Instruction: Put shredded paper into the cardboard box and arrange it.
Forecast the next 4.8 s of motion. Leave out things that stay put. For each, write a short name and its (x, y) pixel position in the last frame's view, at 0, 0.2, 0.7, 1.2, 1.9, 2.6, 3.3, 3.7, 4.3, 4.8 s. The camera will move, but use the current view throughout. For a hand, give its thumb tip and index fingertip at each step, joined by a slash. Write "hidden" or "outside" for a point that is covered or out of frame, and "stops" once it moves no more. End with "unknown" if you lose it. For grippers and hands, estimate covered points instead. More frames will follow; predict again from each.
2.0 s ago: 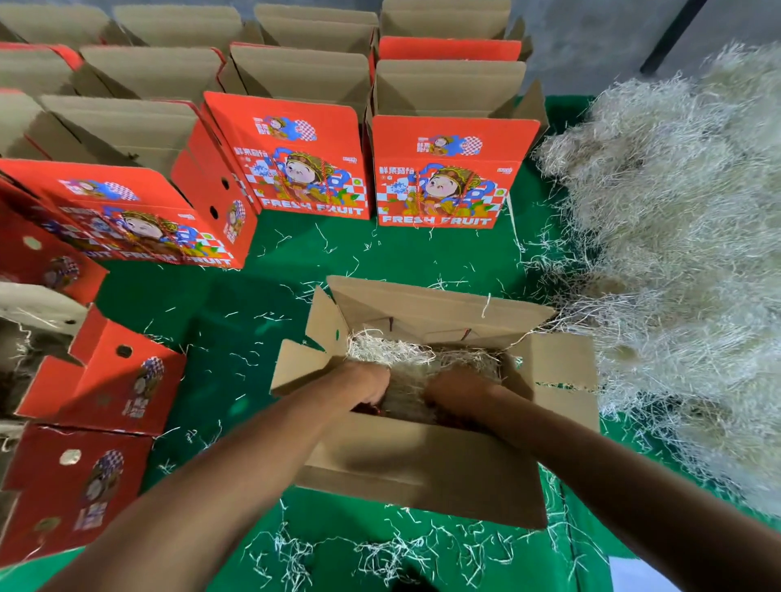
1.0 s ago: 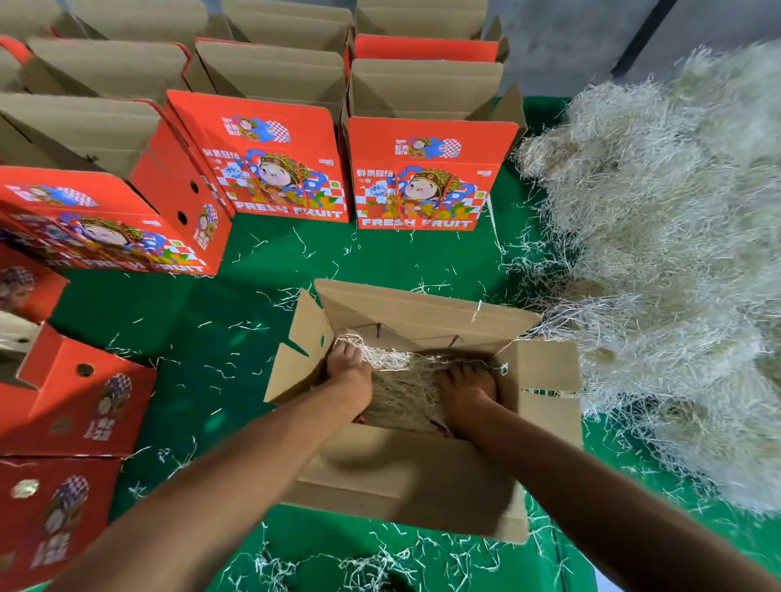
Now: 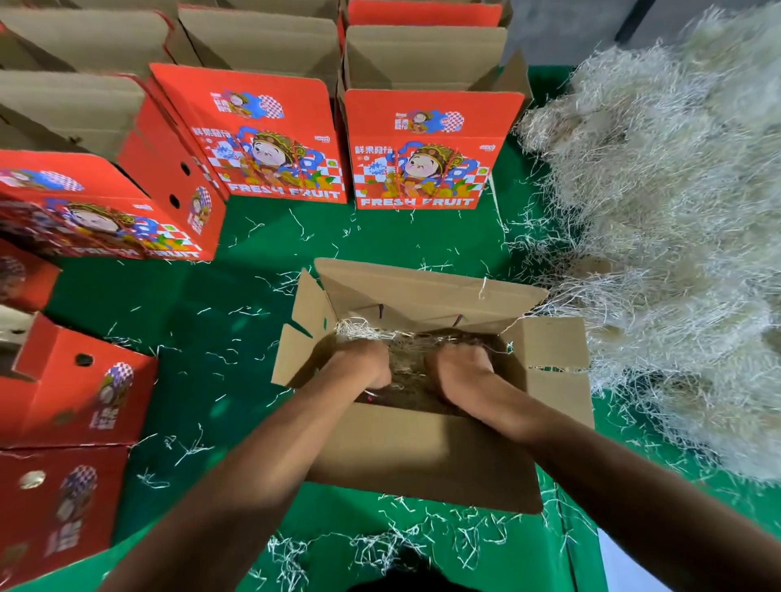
red cardboard fruit box: (427, 381) (427, 381) (427, 381) (427, 381) (427, 381) (437, 406) (328, 380) (216, 308) (76, 266) outside
bunch of shredded paper: (409, 366) (402, 368) (415, 368) (416, 366) (423, 369) (404, 397) (300, 359) (185, 297) hidden hidden
left hand: (376, 368)/(373, 361) (363, 373)/(377, 344) (378, 379)/(381, 367) (379, 377)/(377, 377) (409, 366)/(400, 363) (557, 529)/(523, 433) (343, 413)/(360, 401) (233, 335)/(241, 338) (73, 270)/(87, 271) outside
right hand: (445, 380)/(440, 359) (424, 391)/(416, 358) (457, 375)/(459, 364) (447, 379)/(445, 366) (457, 338)/(466, 343) (541, 376)/(580, 343) (442, 346)/(443, 316) (330, 270)/(315, 243) (161, 217)/(162, 191) (76, 240)/(81, 235)

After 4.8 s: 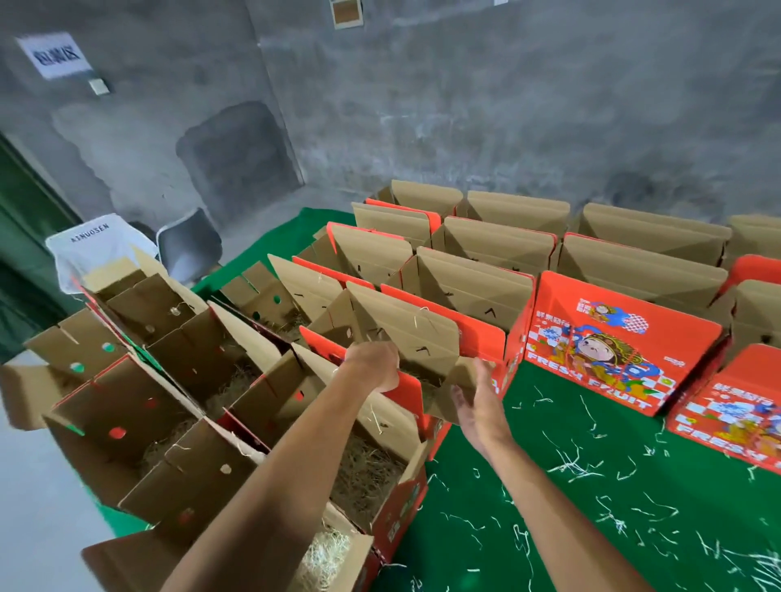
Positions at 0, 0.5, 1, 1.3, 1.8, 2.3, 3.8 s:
red cardboard fruit box: (384, 364) (350, 345) (358, 333) (358, 333) (358, 333) (358, 333) hidden
red cardboard fruit box: (464, 311) (464, 311) (449, 333) (450, 326) (522, 372) outside outside
left hand: (384, 372)/(387, 364) (384, 345)/(399, 351) (474, 335)/(494, 317) (490, 318)/(506, 300) (580, 384)/(593, 381) outside outside
right hand: (455, 378)/(454, 373) (438, 344)/(445, 319) (541, 357)/(532, 363) (606, 363)/(597, 374) (641, 383)/(641, 396) outside outside

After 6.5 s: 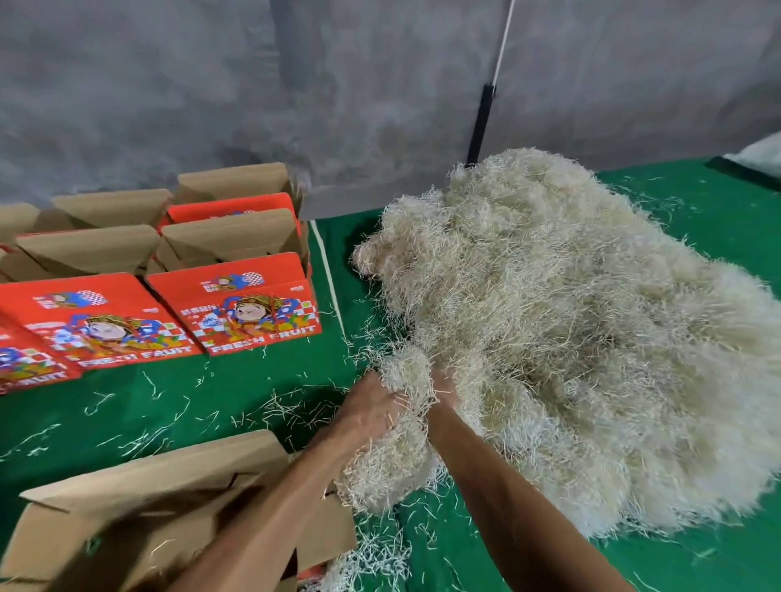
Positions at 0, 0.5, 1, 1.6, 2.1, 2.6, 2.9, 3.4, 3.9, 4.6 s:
bunch of shredded paper: hidden hidden (326, 361) (325, 358) (194, 422) (120, 539) (132, 533) (131, 544) (63, 582) outside

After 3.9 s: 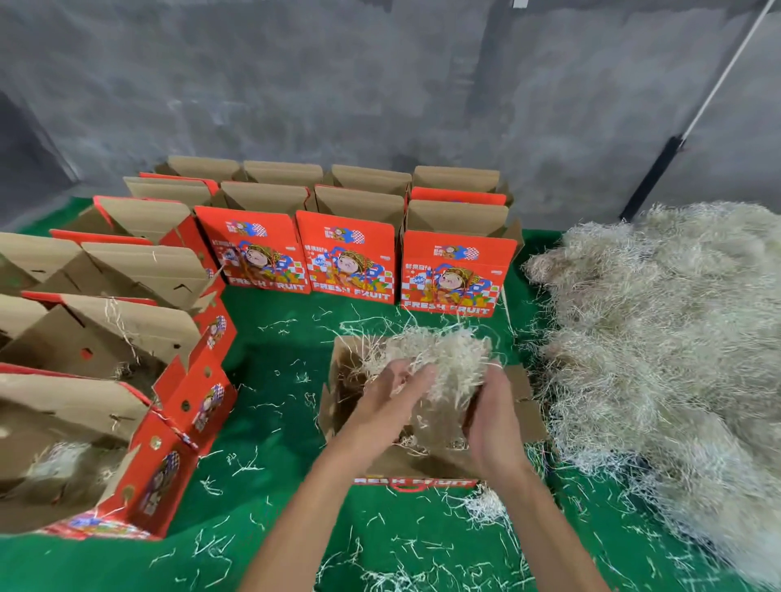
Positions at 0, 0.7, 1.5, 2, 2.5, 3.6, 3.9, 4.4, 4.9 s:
bunch of shredded paper: (430, 378) (415, 392) (423, 410) (424, 388) (418, 383) (419, 396) (415, 414) (405, 407) (397, 412)
left hand: (428, 373)/(414, 356) (313, 336)/(322, 368) (371, 357)/(359, 395) (372, 384)/(374, 371) (357, 399)/(368, 396) (403, 377)/(381, 355) (401, 380)/(389, 409) (387, 387)/(376, 375) (359, 417)/(358, 402)
right hand: (487, 359)/(445, 369) (524, 338)/(499, 370) (509, 341)/(494, 380) (463, 459)/(450, 449) (469, 398)/(465, 396) (455, 368)/(455, 386) (450, 380)/(451, 395) (414, 411)/(437, 391) (423, 411)/(435, 397)

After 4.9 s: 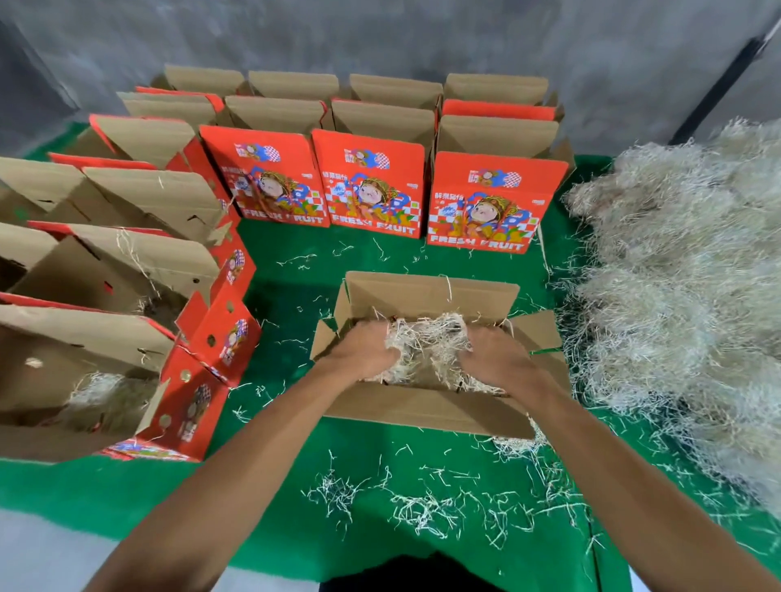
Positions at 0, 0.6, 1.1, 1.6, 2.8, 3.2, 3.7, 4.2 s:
bunch of shredded paper: (430, 352) (415, 357) (420, 365) (419, 375) (420, 373) stops
left hand: (390, 355)/(388, 340) (366, 314)/(360, 313) (395, 356)/(397, 358) (373, 376)/(388, 350) (387, 374)/(388, 376) (436, 401)/(426, 399) (419, 378)/(412, 384) (378, 373)/(381, 378)
right hand: (458, 351)/(470, 337) (452, 341)/(450, 344) (429, 372)/(431, 370) (452, 397)/(441, 355) (449, 366)/(451, 372) (453, 376)/(455, 371) (452, 399)/(451, 361) (464, 376)/(462, 381)

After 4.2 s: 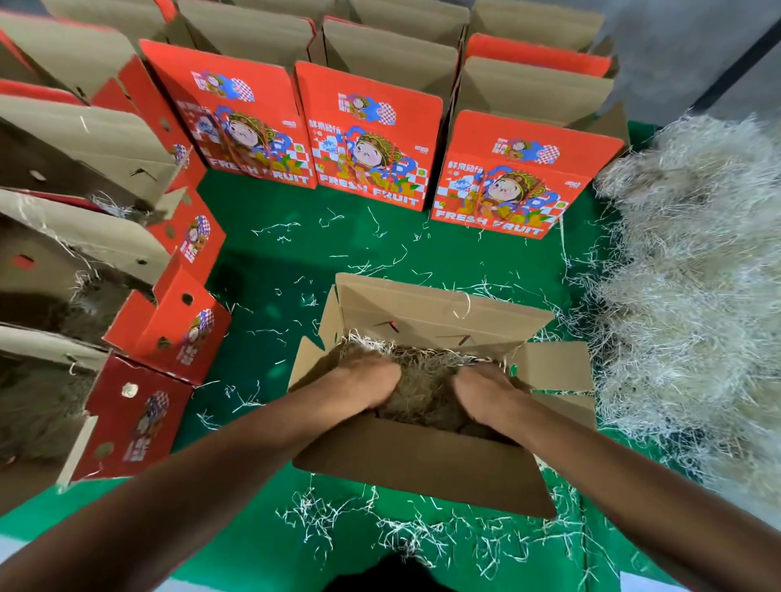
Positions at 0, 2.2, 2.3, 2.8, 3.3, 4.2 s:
bunch of shredded paper: (421, 385) (416, 392) (416, 387) (413, 399) (414, 397) (416, 404)
left hand: (369, 388)/(371, 395) (376, 433)/(368, 427) (383, 416)/(375, 409) (369, 390)/(369, 375) (369, 390)/(364, 381) (388, 430)/(379, 421)
right hand: (468, 394)/(464, 398) (407, 437)/(404, 436) (420, 421)/(418, 417) (441, 412)/(438, 384) (449, 405)/(449, 402) (421, 433)/(423, 430)

